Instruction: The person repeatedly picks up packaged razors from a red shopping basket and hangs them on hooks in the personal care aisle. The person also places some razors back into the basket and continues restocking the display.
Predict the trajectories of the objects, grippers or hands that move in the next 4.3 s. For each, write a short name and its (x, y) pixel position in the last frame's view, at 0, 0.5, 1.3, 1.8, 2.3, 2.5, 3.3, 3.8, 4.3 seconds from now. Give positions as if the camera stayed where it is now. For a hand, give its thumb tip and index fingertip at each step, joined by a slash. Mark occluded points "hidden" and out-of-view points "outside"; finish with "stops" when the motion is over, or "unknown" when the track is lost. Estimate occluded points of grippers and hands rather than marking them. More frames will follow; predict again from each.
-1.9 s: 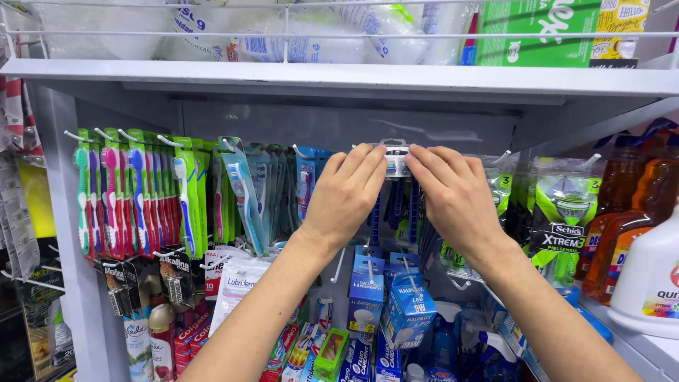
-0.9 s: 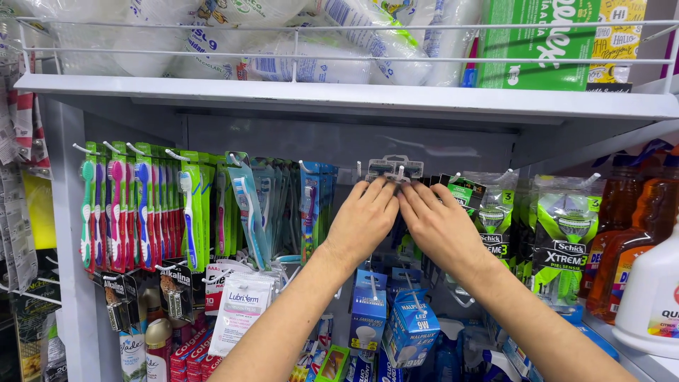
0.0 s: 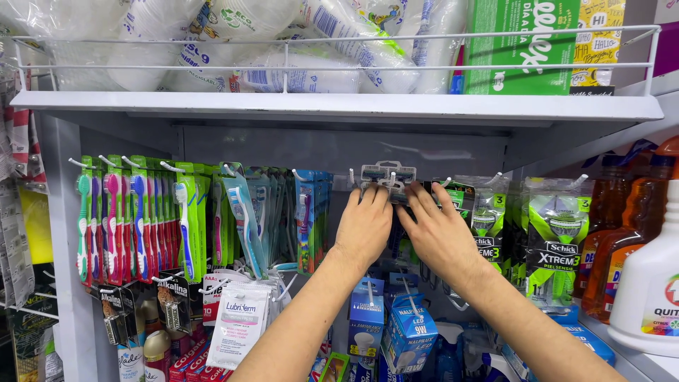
dark blue disposable razor with clear cap: (396, 197) (393, 202) (420, 214) (420, 214) (420, 214) (420, 214) (420, 214) hidden hidden
left hand: (381, 219)/(384, 204) (380, 219)/(381, 200) (377, 229)/(387, 213) (342, 232)/(353, 218) (302, 245)/(311, 227) (287, 254)/(296, 234) (203, 298)/(212, 271) (145, 354)/(157, 323) outside
right hand: (413, 220)/(400, 206) (415, 221)/(404, 207) (426, 217)/(415, 204) (395, 217)/(386, 201) (350, 235)/(335, 218) (334, 239)/(316, 222) (271, 269)/(246, 260) (238, 299)/(216, 292) (220, 359)/(187, 343)

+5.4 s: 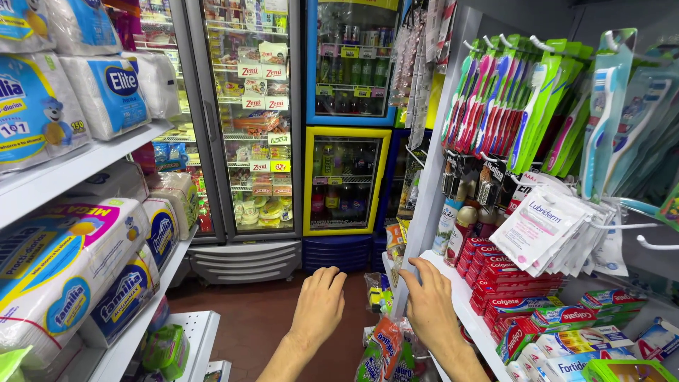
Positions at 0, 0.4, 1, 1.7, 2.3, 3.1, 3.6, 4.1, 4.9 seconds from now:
left hand: (338, 291)/(344, 276) (336, 315)/(344, 296) (325, 353)/(329, 338) outside outside outside outside outside outside
right hand: (421, 298)/(401, 272) (403, 318)/(390, 295) (379, 357)/(369, 337) outside outside outside outside outside outside

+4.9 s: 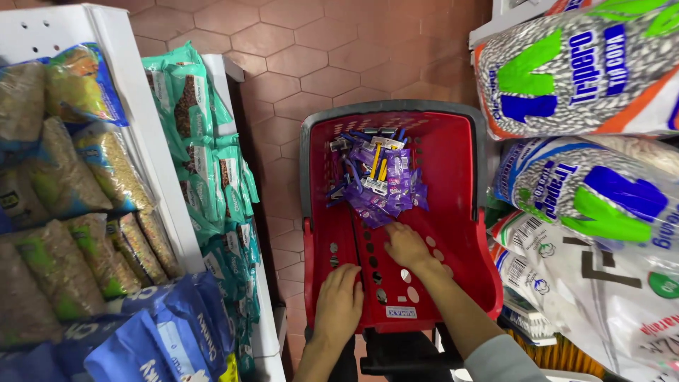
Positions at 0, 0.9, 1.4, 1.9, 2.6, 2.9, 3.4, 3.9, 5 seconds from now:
blue disposable razor with clear cap: hidden (387, 140) (387, 139) (386, 166) (416, 252) (436, 308) outside outside hidden
left hand: (357, 284)/(359, 267) (365, 280)/(365, 264) (364, 281)/(365, 267) (355, 282)/(358, 271) (388, 316)/(391, 297) (414, 349)/(426, 321) outside unknown
right hand: (386, 243)/(385, 226) (376, 142)/(378, 141) (384, 128)/(383, 130) (386, 165)/(390, 162) (416, 254)/(416, 234) (429, 306)/(433, 274) outside unknown

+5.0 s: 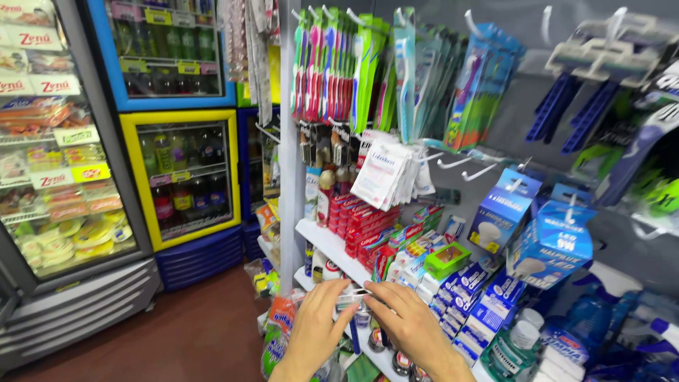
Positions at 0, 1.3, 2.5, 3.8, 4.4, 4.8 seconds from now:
blue disposable razor with clear cap: (352, 313) (561, 155) (592, 71) (593, 72) (595, 79) (588, 87)
left hand: (355, 305)/(349, 284) (544, 120)/(560, 114) (557, 59)/(583, 39) (549, 91)/(581, 66) (546, 103)/(580, 78) (537, 111)/(569, 87)
right hand: (372, 313)/(366, 299) (575, 146)/(577, 124) (617, 55)/(612, 39) (592, 104)/(590, 68) (605, 104)/(597, 73) (605, 111)/(595, 80)

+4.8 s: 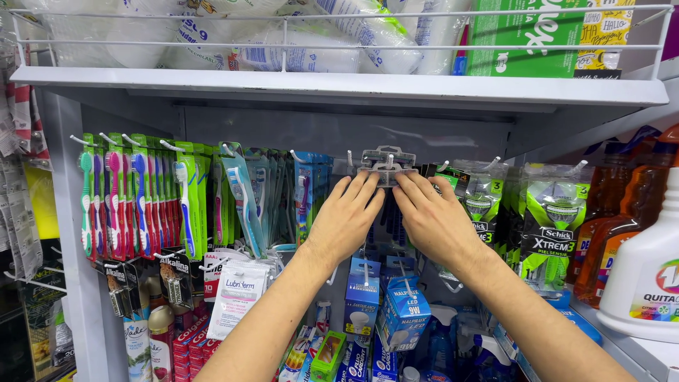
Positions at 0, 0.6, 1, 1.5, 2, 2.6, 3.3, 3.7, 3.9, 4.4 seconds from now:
blue disposable razor with clear cap: (387, 185) (372, 192) (372, 192) (372, 192) (372, 192) (372, 192) (372, 192) hidden hidden hidden
left hand: (366, 210)/(381, 191) (346, 232)/(366, 211) (341, 223)/(359, 199) (350, 238)/(362, 215) (332, 277)/(340, 247) (262, 361)/(268, 323) outside outside outside outside
right hand: (408, 207)/(396, 187) (407, 221)/(399, 204) (404, 209)/(398, 194) (422, 205)/(418, 191) (397, 241)/(393, 226) (354, 291)/(342, 283) (274, 338)/(250, 339) outside outside outside

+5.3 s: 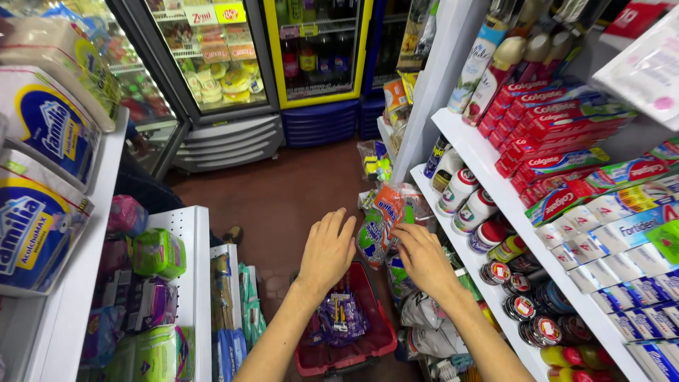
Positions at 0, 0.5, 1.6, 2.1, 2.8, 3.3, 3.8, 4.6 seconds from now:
left hand: (351, 238)/(353, 219) (342, 264)/(343, 247) (324, 339)/(328, 325) (330, 351)/(331, 348) (330, 354)/(330, 347) (342, 372)/(335, 373) (330, 352)/(330, 352) (337, 351)/(335, 349)
right hand: (400, 247)/(393, 234) (388, 274)/(380, 264) (376, 328)/(369, 318) (368, 350)/(357, 344) (362, 345)/(359, 342) (354, 351)/(361, 355) (350, 347)/(349, 341) (347, 349)/(347, 343)

